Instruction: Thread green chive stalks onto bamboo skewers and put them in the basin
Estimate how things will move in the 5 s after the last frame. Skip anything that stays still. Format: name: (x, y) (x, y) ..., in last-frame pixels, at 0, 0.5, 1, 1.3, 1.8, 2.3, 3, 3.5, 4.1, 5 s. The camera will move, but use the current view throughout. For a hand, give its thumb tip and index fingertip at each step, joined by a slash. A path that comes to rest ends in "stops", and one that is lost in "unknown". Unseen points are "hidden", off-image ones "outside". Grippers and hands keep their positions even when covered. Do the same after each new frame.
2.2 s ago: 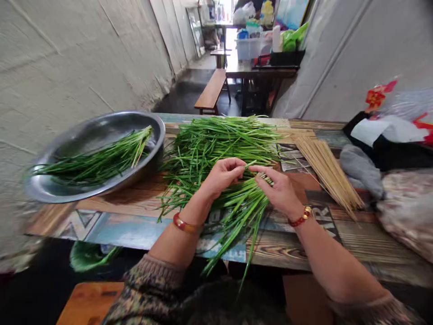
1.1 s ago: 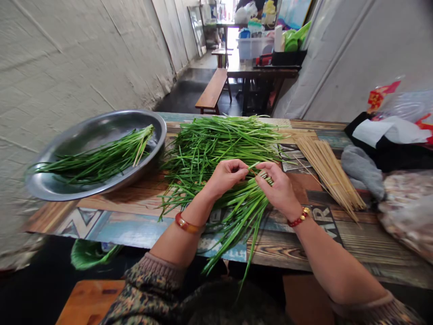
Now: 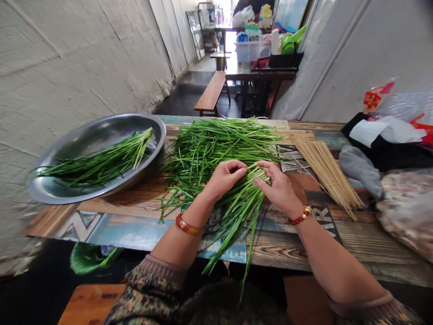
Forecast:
left hand: (249, 170)/(248, 174) (253, 175)/(250, 180) (256, 180)/(250, 184) (248, 174)/(252, 175) (243, 166)/(246, 166) (252, 167)/(254, 168) (247, 159)/(247, 161) (247, 171)/(249, 170) (235, 166)/(239, 161) (234, 165)/(237, 165)
right hand: (255, 179)/(255, 165) (257, 178)/(256, 163) (257, 175)/(255, 178) (257, 173)/(255, 179) (258, 178)/(257, 184) (260, 183)/(258, 186) (261, 180)/(258, 183) (260, 182)/(258, 186) (260, 181)/(258, 185) (257, 176)/(255, 179)

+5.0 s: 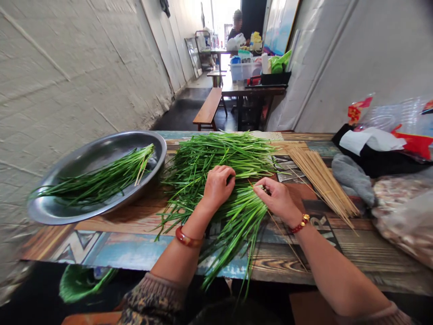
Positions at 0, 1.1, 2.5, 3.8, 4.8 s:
left hand: (233, 178)/(236, 178) (238, 177)/(243, 165) (237, 173)/(241, 166) (245, 181)/(248, 183) (246, 181)/(247, 185)
right hand: (256, 188)/(254, 191) (256, 188)/(254, 191) (256, 188)/(254, 191) (253, 189)/(247, 185) (253, 190)/(248, 187)

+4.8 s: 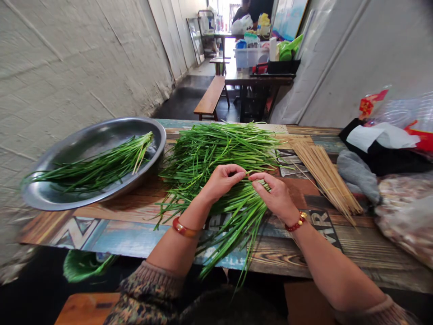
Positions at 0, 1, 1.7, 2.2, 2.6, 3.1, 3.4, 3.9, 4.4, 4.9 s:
right hand: (255, 183)/(249, 180) (254, 184)/(253, 174) (254, 184)/(250, 181) (254, 184)/(249, 181) (255, 183)/(249, 181) (255, 184)/(249, 181) (255, 183)/(250, 182) (255, 184)/(250, 183) (255, 183)/(251, 182) (255, 183)/(255, 171)

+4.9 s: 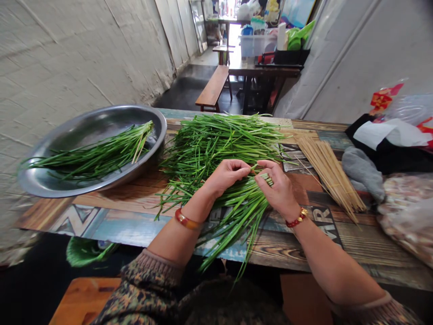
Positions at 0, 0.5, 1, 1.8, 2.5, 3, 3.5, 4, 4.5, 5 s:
bamboo skewer threaded with green chives: (251, 201) (250, 202) (251, 200) (243, 188) (245, 191) (250, 198) (252, 202) (249, 204) (251, 200) (251, 200)
left hand: (253, 171)/(251, 175) (256, 174)/(254, 177) (255, 175)/(251, 183) (247, 163)/(244, 171) (250, 165)/(246, 173) (256, 179)/(251, 180) (244, 164)/(246, 167) (247, 180)/(250, 177) (246, 163)/(245, 167) (249, 172)/(256, 172)
right hand: (258, 177)/(258, 164) (258, 176)/(255, 167) (263, 172)/(257, 173) (253, 177)/(254, 182) (254, 175)/(256, 181) (258, 173)/(257, 172) (258, 175)/(256, 177) (253, 180)/(251, 180) (257, 175)/(255, 177) (259, 174)/(255, 168)

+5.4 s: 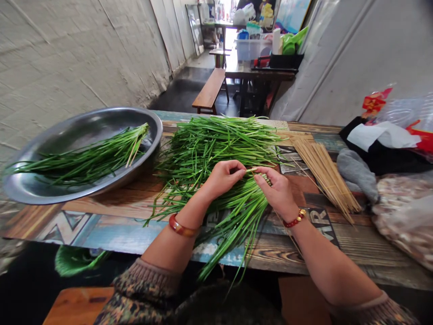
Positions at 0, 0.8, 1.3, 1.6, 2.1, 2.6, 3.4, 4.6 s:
bamboo skewer threaded with green chives: (249, 202) (249, 204) (250, 204) (250, 204) (250, 204) (249, 203) (237, 186) (237, 171)
left hand: (246, 172)/(246, 176) (249, 172)/(248, 174) (249, 173)/(248, 174) (248, 173)/(248, 175) (247, 173)/(248, 176) (250, 177)/(252, 180) (238, 162)/(237, 165) (194, 174)/(209, 124)
right hand: (256, 177)/(252, 171) (256, 178)/(248, 173) (256, 178)/(249, 173) (256, 178)/(249, 173) (256, 178)/(250, 175) (256, 175)/(254, 174) (252, 183)/(249, 183) (309, 104)/(285, 119)

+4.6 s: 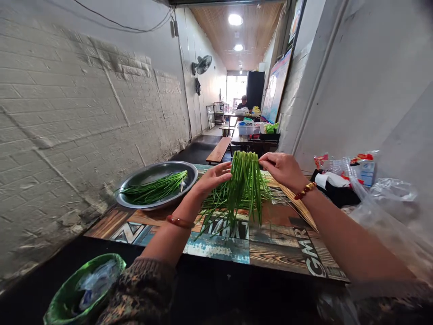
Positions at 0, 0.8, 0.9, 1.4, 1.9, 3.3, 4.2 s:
bamboo skewer threaded with green chives: (246, 179) (231, 190) (231, 191) (231, 194) (230, 197) (239, 192) (236, 198)
left hand: (235, 176)/(237, 166) (234, 180)/(237, 179) (233, 182)/(237, 180) (232, 181)/(237, 177) (227, 175)/(235, 181) (234, 174)/(242, 178) (242, 183)/(243, 182)
right hand: (261, 162)/(258, 165) (238, 174)/(246, 177) (238, 176)/(244, 179) (242, 180)/(242, 180) (251, 181)/(249, 183) (256, 180)/(253, 183) (254, 186)/(256, 193)

